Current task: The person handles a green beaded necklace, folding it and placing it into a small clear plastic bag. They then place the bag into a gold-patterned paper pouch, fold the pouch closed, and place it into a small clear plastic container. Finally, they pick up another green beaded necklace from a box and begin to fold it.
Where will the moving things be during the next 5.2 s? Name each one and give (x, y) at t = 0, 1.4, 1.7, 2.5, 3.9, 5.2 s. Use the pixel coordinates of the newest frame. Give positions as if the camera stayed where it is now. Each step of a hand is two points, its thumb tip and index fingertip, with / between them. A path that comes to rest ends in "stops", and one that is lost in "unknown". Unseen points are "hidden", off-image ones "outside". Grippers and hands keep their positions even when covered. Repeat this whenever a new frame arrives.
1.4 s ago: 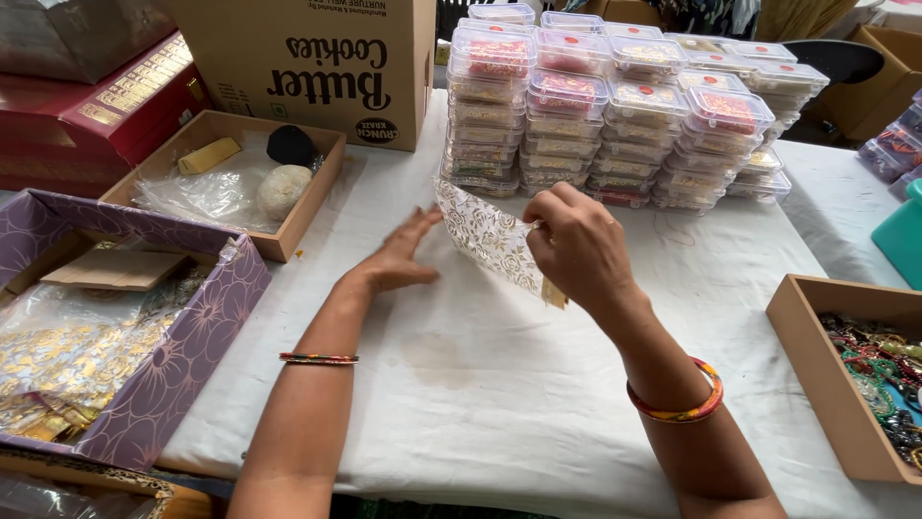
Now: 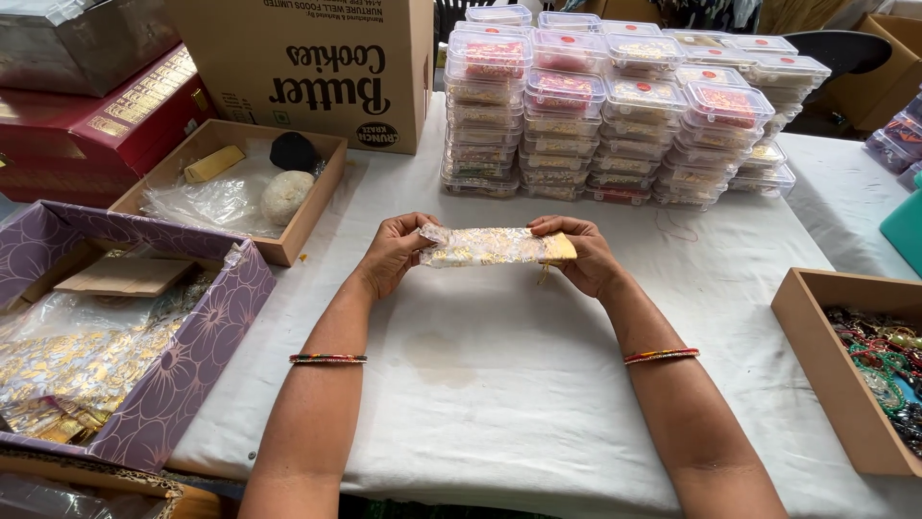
gold-patterned pouch: (496, 247) (519, 241) (526, 243) (492, 265) (487, 233) (481, 256)
left hand: (438, 233)/(438, 231) (521, 292)/(518, 238) (518, 268)/(522, 257) (483, 258)/(485, 248) (453, 235)/(462, 237) (477, 241)/(477, 232)
right hand: (544, 234)/(538, 229) (532, 216)/(540, 200) (543, 202)/(551, 176) (502, 253)/(496, 246) (493, 254)/(489, 243) (495, 244)/(497, 229)

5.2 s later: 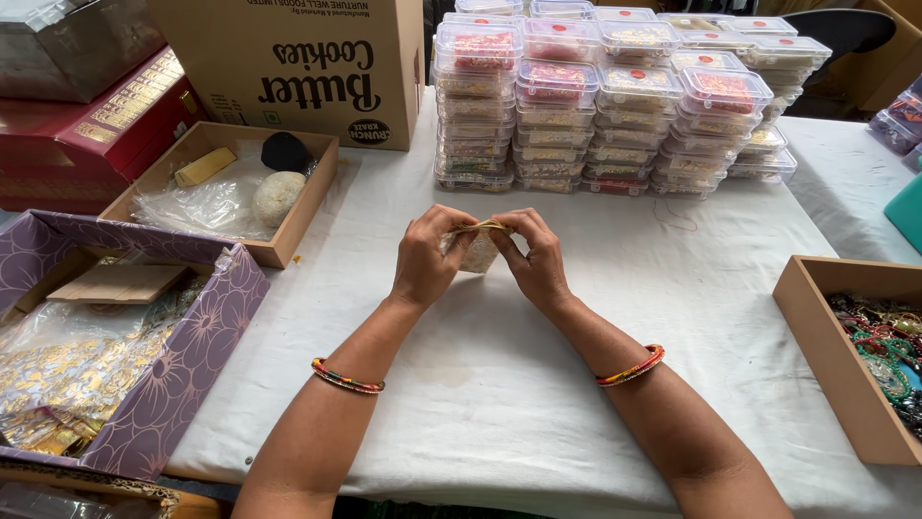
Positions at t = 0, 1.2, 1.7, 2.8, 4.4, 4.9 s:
gold-patterned pouch: (478, 248) (490, 263) (484, 262) (499, 247) (484, 241) (487, 242)
left hand: (474, 233)/(473, 224) (487, 243)/(477, 247) (475, 240)/(470, 242) (493, 247)/(480, 201) unknown
right hand: (492, 235)/(493, 220) (505, 238)/(509, 233) (499, 233)/(497, 233) (507, 226)/(507, 223) (508, 228)/(511, 234) (511, 228)/(513, 235)

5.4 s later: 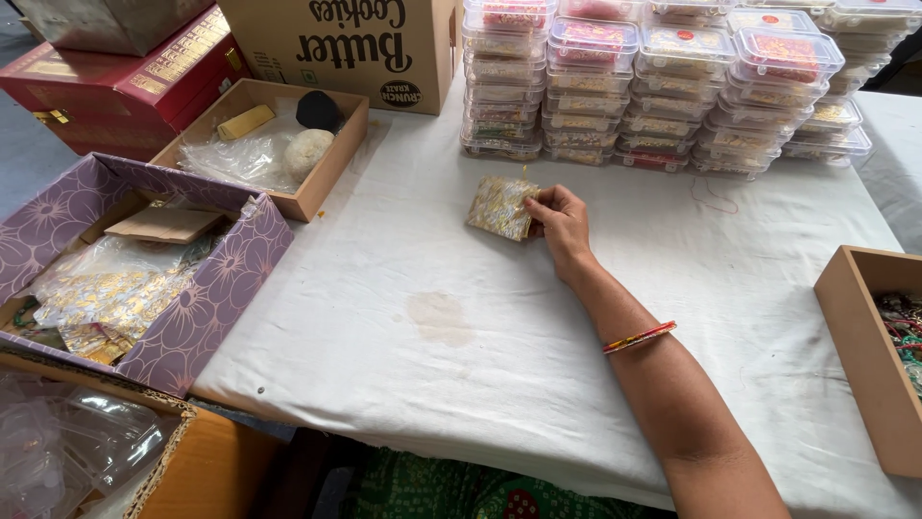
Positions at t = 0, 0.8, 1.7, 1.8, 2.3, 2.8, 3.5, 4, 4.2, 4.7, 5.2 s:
gold-patterned pouch: (503, 208) (528, 176) (514, 212) (515, 214) (509, 213) (511, 220) (508, 224) (519, 217) (521, 216) (515, 224) (515, 224)
small clear plastic container: hidden (517, 229) (511, 223) (512, 225) (509, 228) (509, 228) (509, 228) (515, 208) (517, 209) (521, 220) (515, 220)
right hand: (530, 196)/(530, 202) (560, 175)/(562, 173) (541, 204)/(543, 196) (539, 207)/(541, 201) (531, 203)/(522, 201) (523, 211)/(516, 215) (519, 217)/(524, 220) (526, 206)/(561, 159) (530, 208)/(556, 162) (531, 225)/(543, 201) (537, 261)/(531, 209)

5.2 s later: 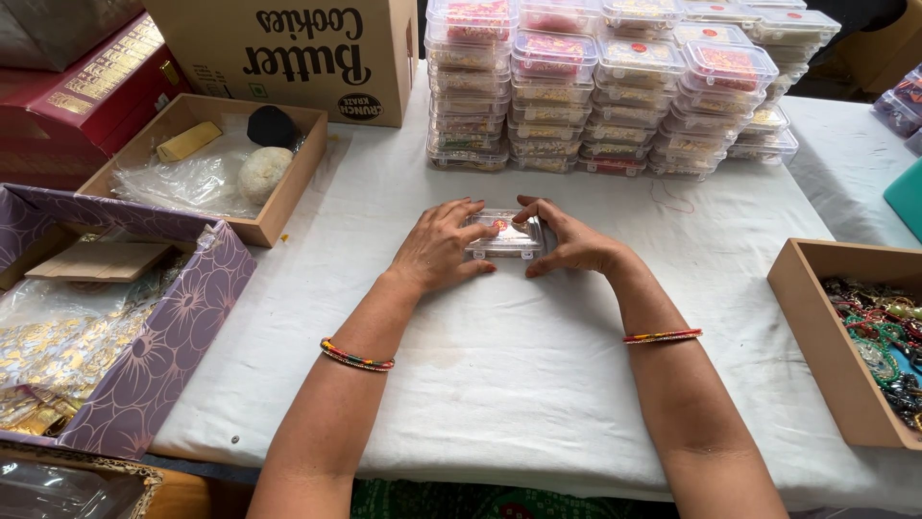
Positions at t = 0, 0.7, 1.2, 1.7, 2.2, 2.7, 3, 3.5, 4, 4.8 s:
gold-patterned pouch: (506, 235) (487, 233) (484, 233) (498, 207) (566, 91) (575, 59) (572, 42) hidden hidden hidden
small clear plastic container: (504, 235) (486, 224) (482, 226) (497, 205) (561, 87) (571, 52) (567, 35) (552, 46) hidden hidden
left hand: (492, 272)/(496, 231) (472, 225)/(467, 191) (471, 229)/(470, 193) (485, 220)/(487, 199) (494, 222)/(465, 165) (482, 220)/(471, 165) (476, 221)/(474, 168) (456, 227)/(451, 172) (445, 232)/(439, 180) (460, 239)/(458, 189)
right hand: (526, 274)/(515, 221) (510, 223)/(509, 192) (506, 222)/(499, 198) (516, 217)/(520, 194) (606, 110)/(614, 96) (598, 76)/(610, 49) (601, 60)/(606, 33) (745, 159)/(743, 137) (894, 317)/(913, 310) outside

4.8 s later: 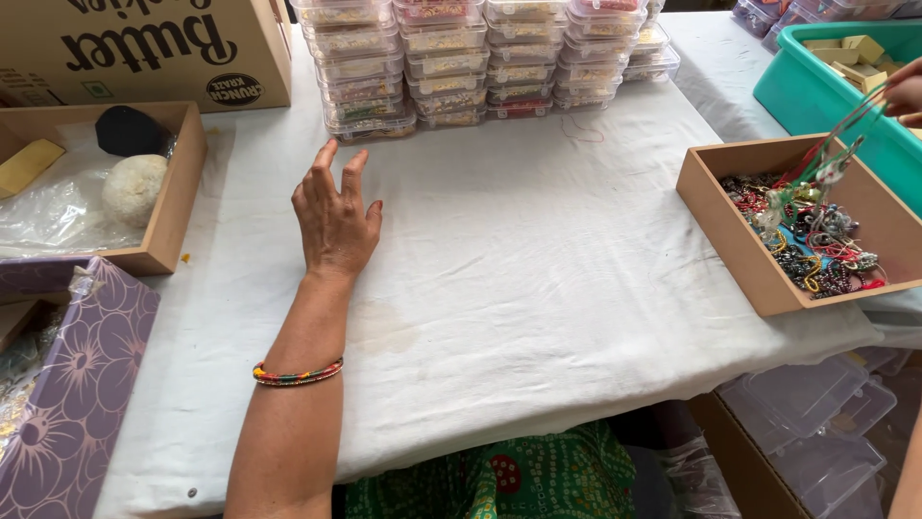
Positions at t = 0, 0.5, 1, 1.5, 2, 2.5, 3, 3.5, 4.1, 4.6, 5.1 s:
green beaded necklace with pendant: (821, 161) (827, 158) (835, 154) (503, 243) (506, 246) (476, 229) (420, 241) (421, 240) (342, 221) (388, 210) (388, 191)
red and white beaded necklace: hidden hidden hidden (535, 259) (539, 251) (526, 254) (504, 244) (504, 244) (425, 241) (455, 182) (480, 160)
silver-white beaded necklace: hidden hidden (792, 213) (593, 227) (570, 205) (556, 232) (718, 142) hidden hidden hidden hidden
left hand: (378, 206)/(362, 151) (380, 211)/(366, 155) (386, 213)/(374, 162) (406, 200)/(409, 180) (482, 252)/(477, 255) (423, 182)/(434, 187) (374, 178)/(365, 193) (402, 217)/(400, 207) (426, 213)/(423, 213) (381, 184)/(392, 172) (344, 168)/(353, 160)

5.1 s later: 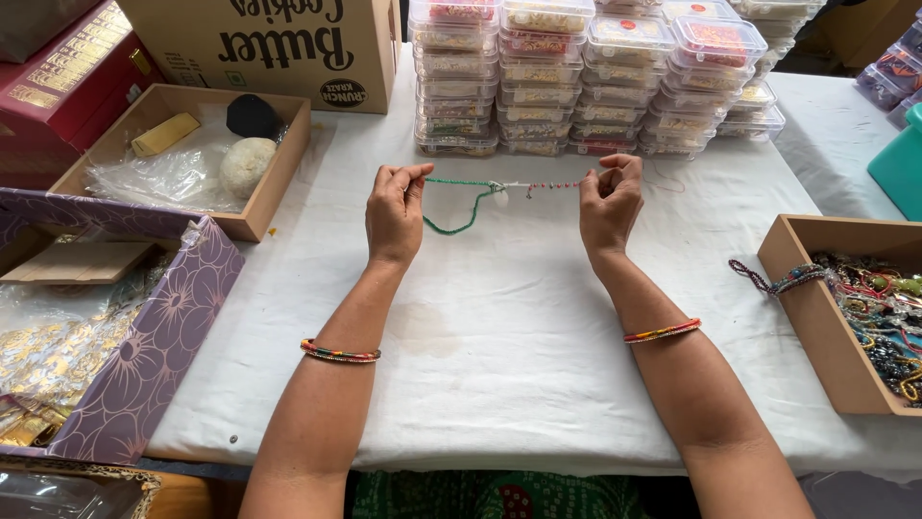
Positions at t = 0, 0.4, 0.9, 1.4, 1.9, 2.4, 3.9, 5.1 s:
green beaded necklace with pendant: (458, 202) (466, 218) (440, 225) (446, 229) (450, 226) (463, 228) (474, 287) (554, 240)
red and white beaded necklace: (552, 186) (553, 221) (548, 219) (537, 218) (546, 221) (548, 218) (645, 203) (656, 220)
left hand: (422, 174)/(431, 168) (447, 190)/(455, 187) (485, 212)/(490, 190) (478, 218)/(483, 211) (476, 225)/(479, 209) (481, 212)/(486, 219) (513, 228)/(518, 244) (555, 241)/(548, 247)
right hand: (591, 174)/(600, 166) (500, 222)/(503, 203) (497, 216)/(489, 206) (518, 202)/(509, 195) (505, 212)/(514, 194) (498, 219)/(498, 218) (645, 164)/(643, 177) (623, 201)/(630, 200)

